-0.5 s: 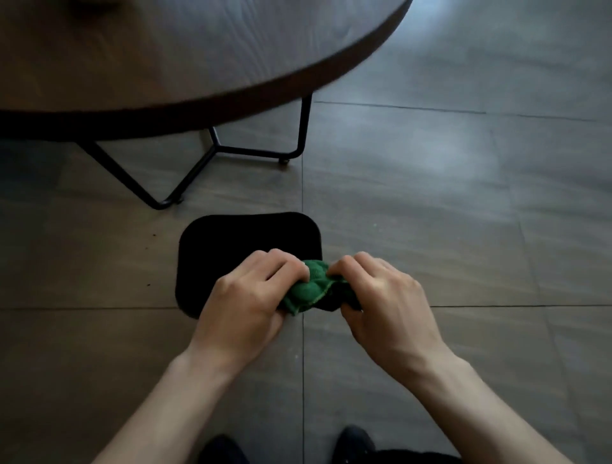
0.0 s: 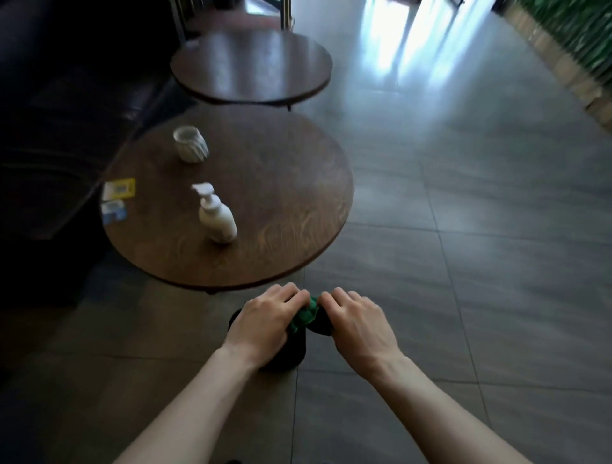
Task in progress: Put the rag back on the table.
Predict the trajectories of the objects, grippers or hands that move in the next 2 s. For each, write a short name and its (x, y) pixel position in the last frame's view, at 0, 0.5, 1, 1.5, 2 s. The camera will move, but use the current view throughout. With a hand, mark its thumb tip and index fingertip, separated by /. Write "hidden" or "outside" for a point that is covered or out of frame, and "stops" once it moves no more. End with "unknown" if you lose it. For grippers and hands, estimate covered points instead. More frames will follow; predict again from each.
green rag: (310, 315) (292, 237) (283, 185) (306, 162) (310, 186)
left hand: (285, 318)/(308, 299) (259, 238)/(283, 219) (259, 186)/(274, 171) (289, 169)/(300, 156) (303, 191)/(299, 174)
right hand: (337, 332)/(327, 314) (322, 250)/(307, 223) (302, 194)/(297, 174) (319, 170)/(314, 161) (310, 196)/(308, 179)

